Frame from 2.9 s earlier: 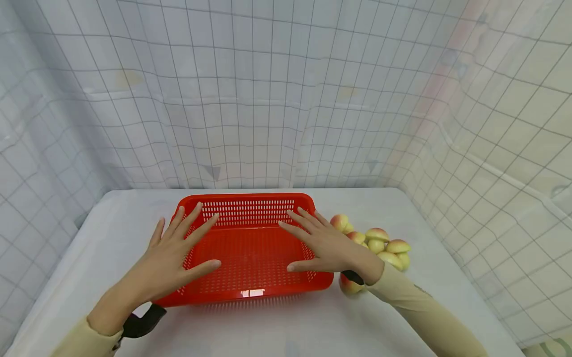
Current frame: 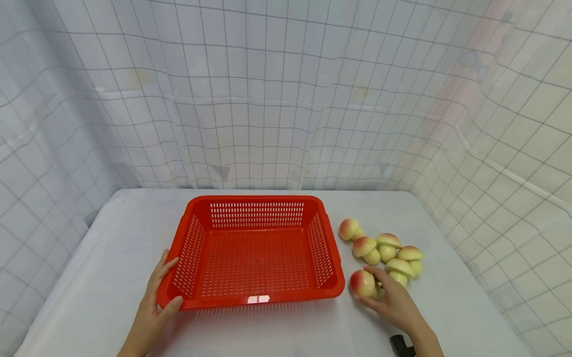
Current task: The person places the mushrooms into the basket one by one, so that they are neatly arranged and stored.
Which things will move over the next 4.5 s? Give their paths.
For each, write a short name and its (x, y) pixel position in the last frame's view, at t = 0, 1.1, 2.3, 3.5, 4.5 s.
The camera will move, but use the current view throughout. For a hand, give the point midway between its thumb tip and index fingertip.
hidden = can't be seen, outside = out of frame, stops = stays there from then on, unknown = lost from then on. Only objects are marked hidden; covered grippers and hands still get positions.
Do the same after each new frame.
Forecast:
yellow toy mushroom with reddish cap: (365, 284) (360, 276) (360, 250) (317, 228) (275, 215)
right hand: (350, 282) (347, 274) (350, 249) (304, 229) (261, 217)

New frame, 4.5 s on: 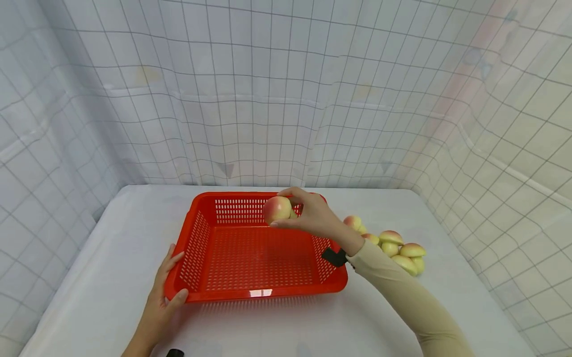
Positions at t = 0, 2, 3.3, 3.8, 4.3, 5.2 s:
yellow toy mushroom with reddish cap: (280, 210) (236, 222) (234, 232) (233, 232) (233, 233) (235, 240)
right hand: (266, 213) (223, 223) (221, 232) (220, 232) (220, 232) (226, 223)

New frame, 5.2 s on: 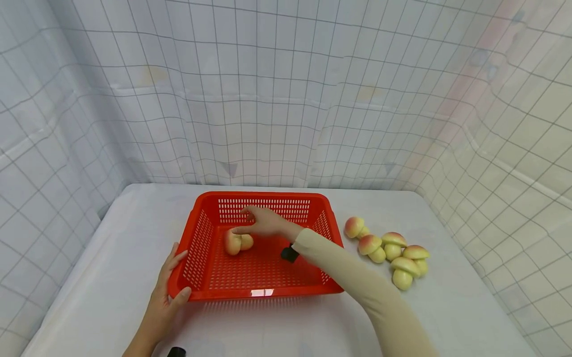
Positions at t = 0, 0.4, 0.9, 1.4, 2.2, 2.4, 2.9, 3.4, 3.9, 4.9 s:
right hand: (229, 222) (248, 214) (289, 208) (354, 211) (406, 238) (412, 244) (415, 251) (413, 253) (411, 252) (406, 249)

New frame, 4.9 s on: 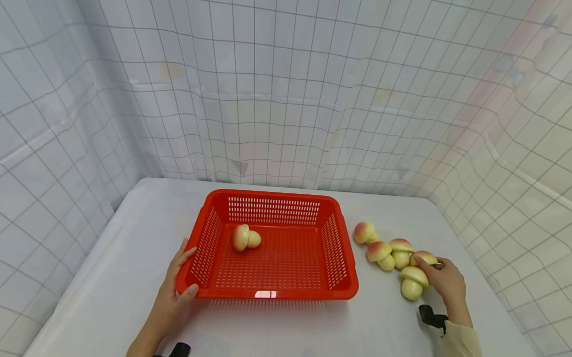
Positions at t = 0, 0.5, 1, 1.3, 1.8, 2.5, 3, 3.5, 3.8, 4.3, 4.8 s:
yellow toy mushroom with reddish cap: (426, 261) (427, 260) (431, 257) (432, 253) (429, 248) (408, 243) (387, 235) (368, 231) (358, 228) (339, 218) (321, 210)
right hand: (418, 258) (421, 258) (426, 254) (427, 250) (423, 245) (400, 238) (378, 231) (358, 227) (347, 224) (327, 217) (308, 210)

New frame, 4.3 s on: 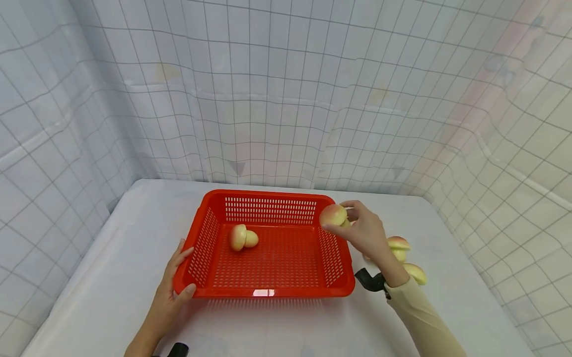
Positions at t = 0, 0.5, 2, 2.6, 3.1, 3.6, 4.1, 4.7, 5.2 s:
yellow toy mushroom with reddish cap: (335, 217) (317, 209) (283, 221) (279, 228) stops
right hand: (323, 216) (304, 210) (269, 219) (265, 226) (264, 228) (265, 228) (265, 226) (282, 215) (323, 196)

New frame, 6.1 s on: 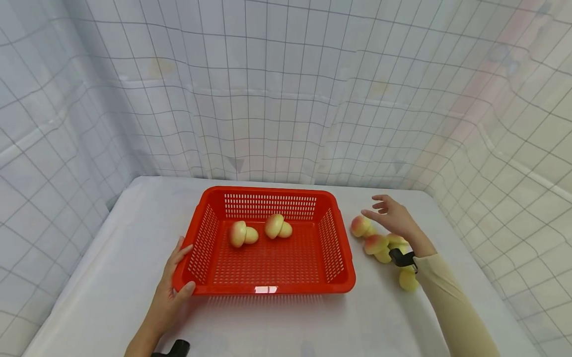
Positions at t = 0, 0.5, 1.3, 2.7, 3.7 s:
right hand: (358, 206) (351, 217) (350, 221) stops

